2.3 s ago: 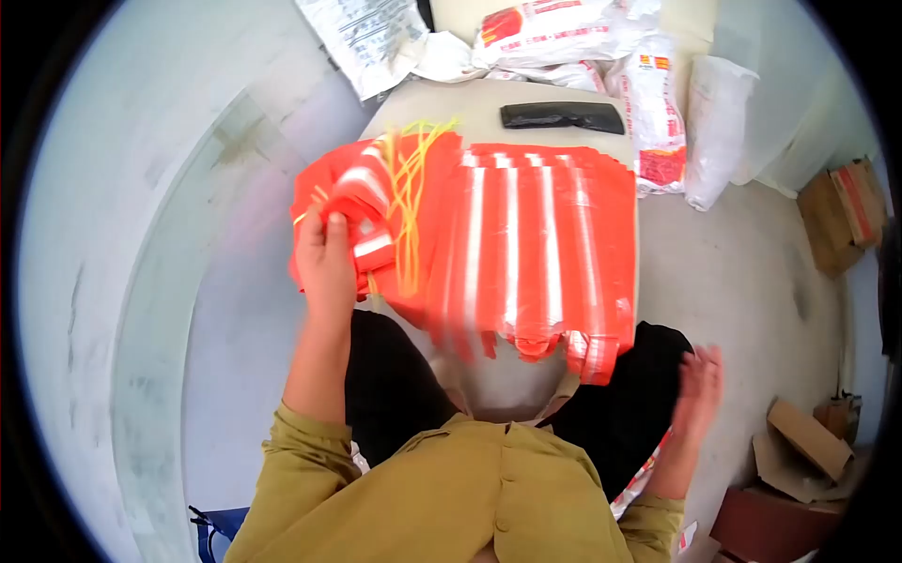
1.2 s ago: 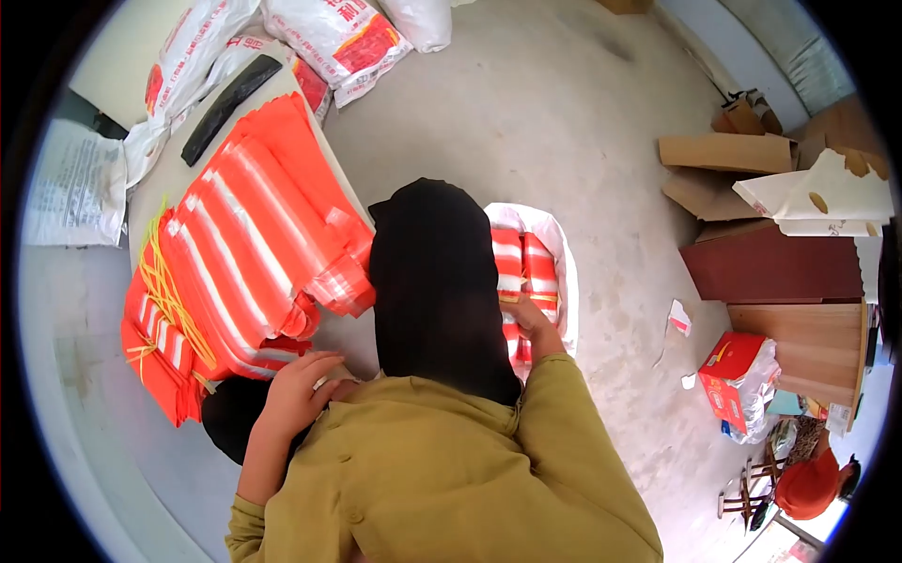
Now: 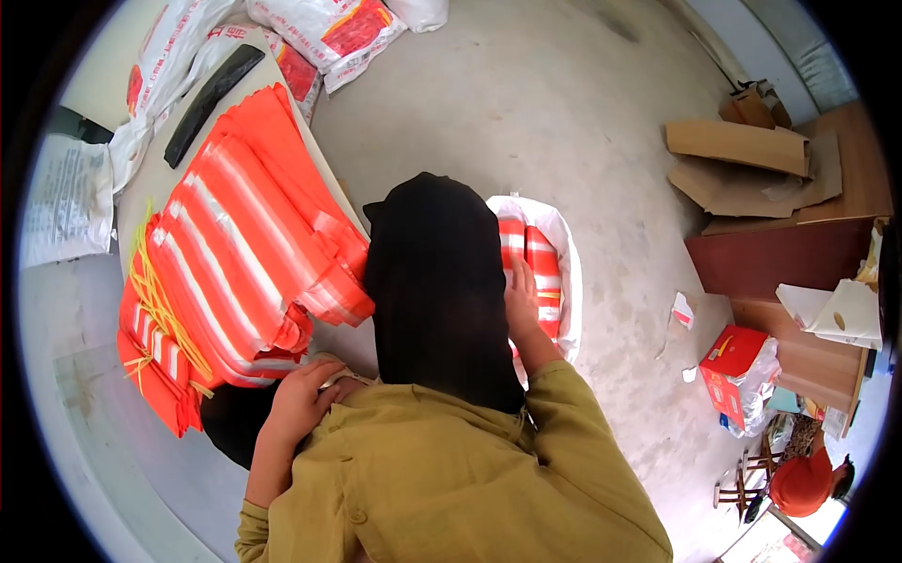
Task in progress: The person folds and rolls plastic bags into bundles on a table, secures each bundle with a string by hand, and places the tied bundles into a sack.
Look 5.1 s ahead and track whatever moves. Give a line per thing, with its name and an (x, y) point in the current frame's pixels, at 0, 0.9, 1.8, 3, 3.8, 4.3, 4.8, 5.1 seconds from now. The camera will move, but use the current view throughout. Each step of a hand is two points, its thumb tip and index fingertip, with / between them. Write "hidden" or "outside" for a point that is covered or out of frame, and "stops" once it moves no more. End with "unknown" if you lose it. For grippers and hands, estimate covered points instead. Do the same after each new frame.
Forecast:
tied red-and-white striped bag bundle: (512, 267) hidden hidden hidden hidden (506, 285) stops
tied red-and-white striped bag bundle: (156, 345) (156, 345) (136, 347) (281, 326) (418, 241) (537, 295) (538, 284) (535, 287)
left hand: (338, 391)/(342, 368) (263, 367)/(259, 352) (163, 376)/(160, 368) (283, 417)/(268, 388) (266, 376)/(300, 311) (349, 346)/(374, 324) (360, 333)/(382, 319) (359, 327)/(381, 316)
right hand: (500, 291)/(501, 269) (507, 275)/(506, 248) (562, 310)/(574, 291) (297, 315)/(297, 292) (447, 270)/(453, 192) (543, 295)/(555, 266) (515, 276)/(524, 249) (512, 266)/(525, 241)

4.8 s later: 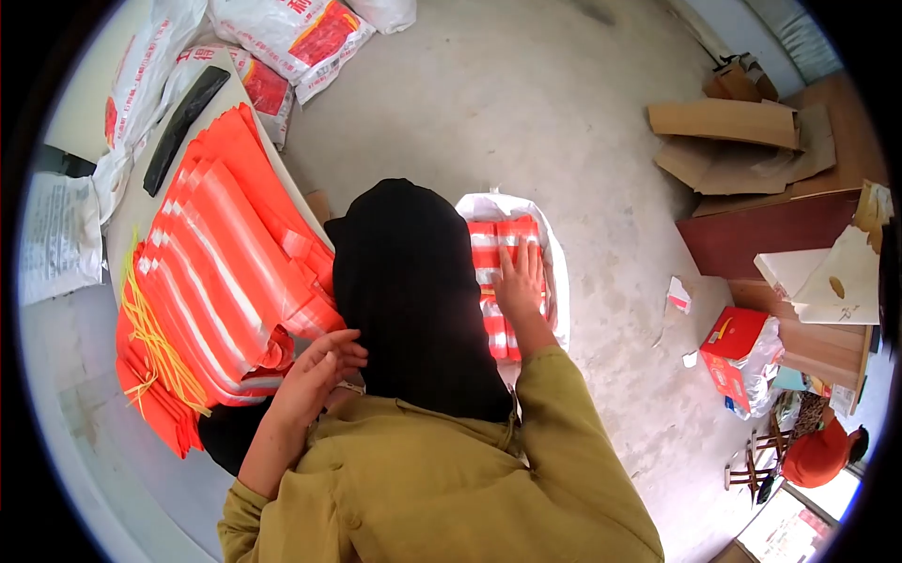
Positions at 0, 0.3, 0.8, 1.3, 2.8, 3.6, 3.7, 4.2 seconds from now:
stack of flat red-and-white striped plastic bags: (225, 267) (225, 267) (225, 267) hidden (205, 270) stops
left hand: (331, 350)/(355, 333) (331, 344)/(354, 330) (332, 341)/(354, 330) (340, 361)/(357, 343) (205, 357)/(183, 336) (198, 352)/(180, 333) (194, 348)/(177, 334) (195, 332)/(176, 317)
right hand: (496, 275)/(503, 247) (494, 264)/(506, 238) (507, 284)/(513, 258) (510, 327)/(512, 299) (232, 298)/(211, 270) (219, 248)/(205, 217) (218, 249)/(207, 217) (235, 245)/(218, 213)

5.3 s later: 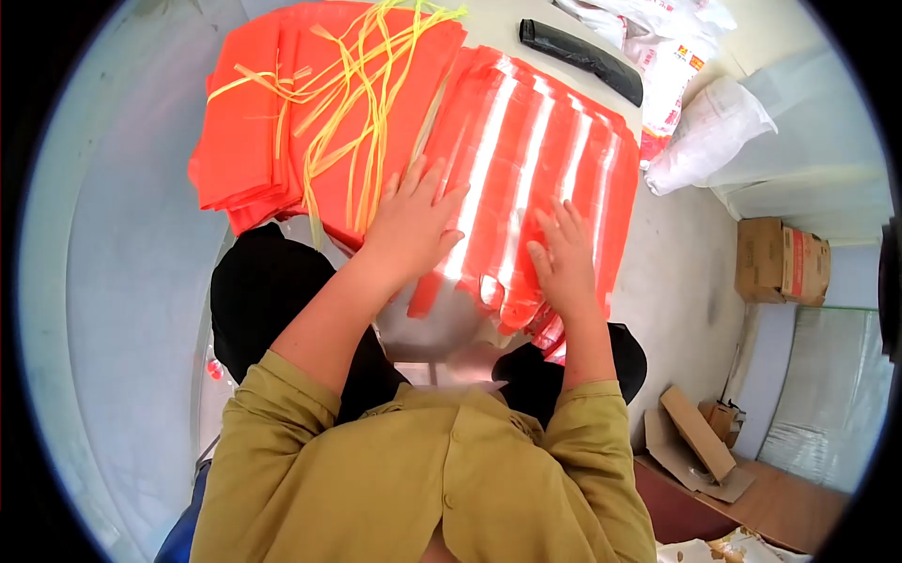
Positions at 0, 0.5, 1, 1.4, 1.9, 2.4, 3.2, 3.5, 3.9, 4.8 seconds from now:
left hand: (453, 231)/(461, 183) (465, 278)/(488, 227) (492, 288)/(516, 277) (499, 295)/(519, 279) (521, 276)/(515, 272) (521, 283)/(514, 275) (525, 277)/(509, 275) (521, 279)/(511, 275) (515, 276)/(506, 272) (522, 254)/(514, 258)
right hand: (534, 241)/(540, 214) (538, 315)/(541, 286) (536, 310)/(535, 293) (535, 308)/(535, 298) (555, 297)/(571, 279) (543, 277)/(546, 274) (578, 271)/(575, 267) (592, 271)/(587, 268) (626, 275)/(621, 276) (526, 284)/(537, 269)

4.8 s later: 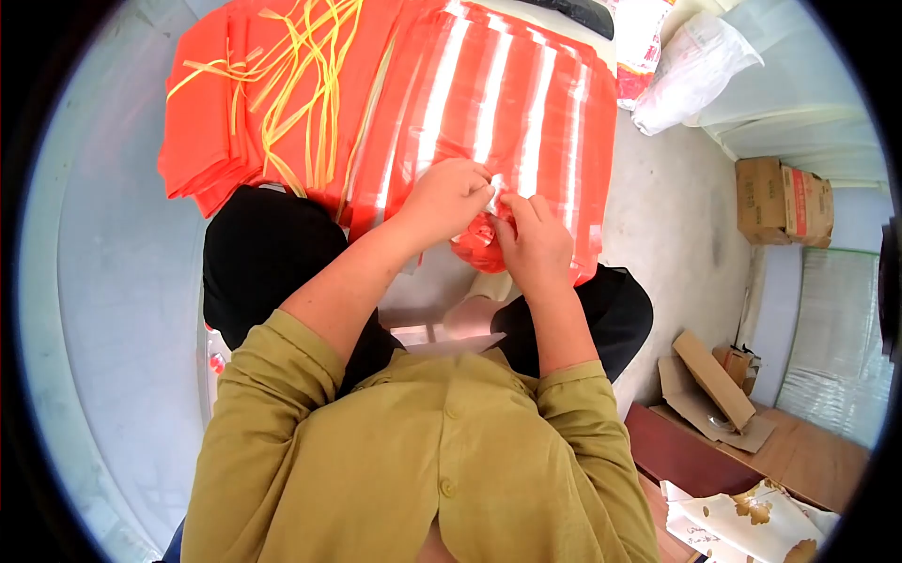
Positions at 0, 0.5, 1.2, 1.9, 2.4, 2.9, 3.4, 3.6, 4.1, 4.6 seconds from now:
left hand: (489, 185)/(483, 192) (487, 203)/(483, 199) (491, 208)/(481, 207) (490, 209)/(491, 199) (491, 215)/(494, 203) (481, 231)/(494, 210) (444, 239)/(486, 248) (425, 228)/(484, 236) (464, 274)/(501, 271) (343, 225)/(370, 232)
right hand: (498, 218)/(507, 199) (512, 213)/(517, 205) (569, 176)/(562, 182) (554, 223)/(542, 211) (520, 218)/(518, 214) (592, 231)/(566, 240) (439, 277)/(434, 236) (410, 329)/(423, 257) (451, 305)/(453, 262) (417, 327)/(410, 275)

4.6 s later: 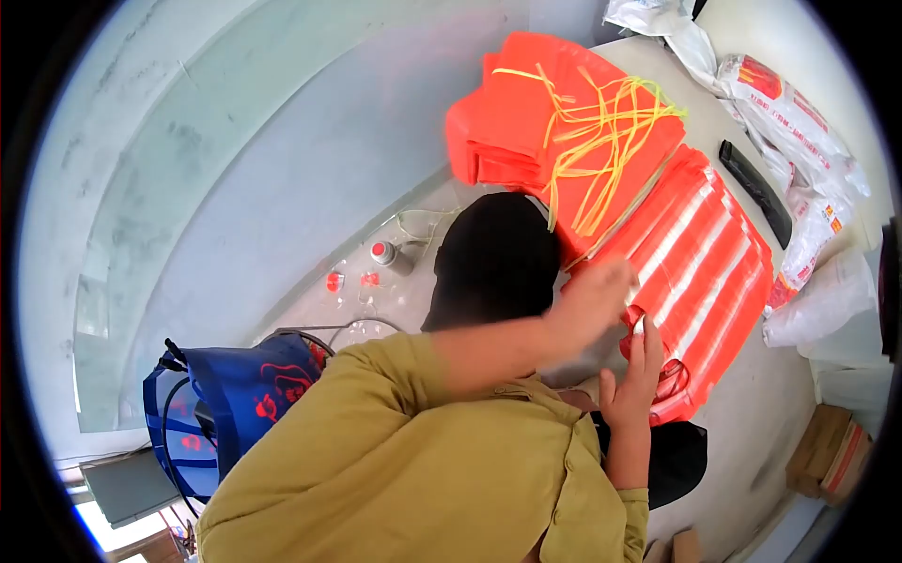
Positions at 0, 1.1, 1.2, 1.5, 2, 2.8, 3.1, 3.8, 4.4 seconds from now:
left hand: (624, 272)/(632, 287) (399, 148)/(399, 146) (438, 142)/(437, 138) (629, 302)/(641, 293) (637, 362)/(674, 351) (619, 350)/(658, 329) (655, 337)/(669, 326) (635, 247)/(632, 233) (606, 310)/(603, 260)
right hand: (607, 365)/(635, 328) (714, 419)/(724, 410) (704, 416)/(716, 408) (702, 410)/(716, 397) (692, 419)/(698, 399) (664, 370)/(668, 365) (679, 361)/(686, 351) (693, 336)/(690, 327) (673, 345)/(676, 336)

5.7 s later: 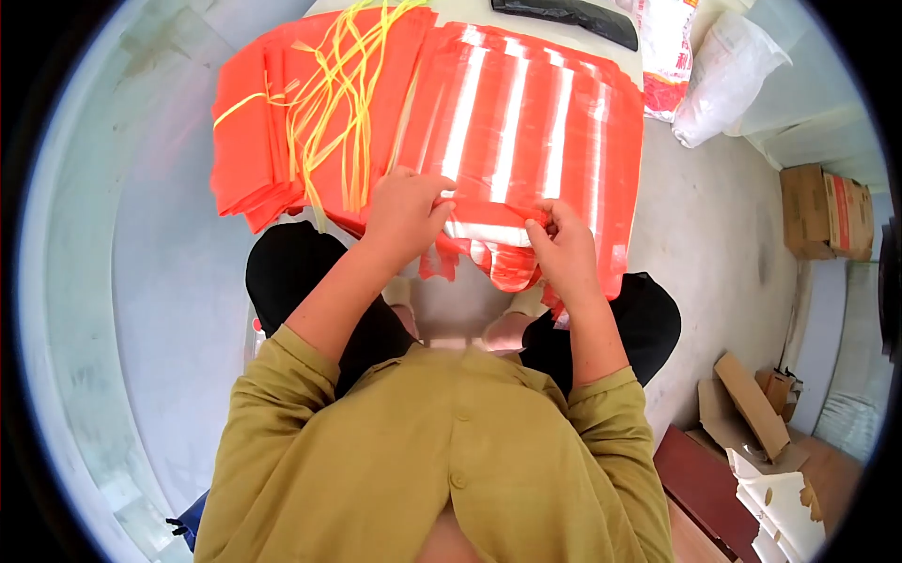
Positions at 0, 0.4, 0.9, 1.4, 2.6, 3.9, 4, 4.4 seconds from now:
stack of flat red-and-white striped plastic bags: (517, 141) (522, 140) (529, 151) (537, 154) (541, 163) (534, 149) stops
left hand: (449, 206)/(449, 188) (478, 231)/(495, 214) (487, 246)/(515, 236) (498, 241)/(508, 227) (490, 257)/(520, 244) (500, 264)/(506, 256) (498, 263)/(507, 254) (503, 244)/(505, 231)
right hand: (531, 225)/(536, 210) (529, 224)/(532, 211) (533, 281)/(527, 271) (595, 247)/(597, 227) (601, 314)/(615, 285) (542, 233)/(544, 200) (550, 237)/(553, 209) (541, 278)/(543, 264)

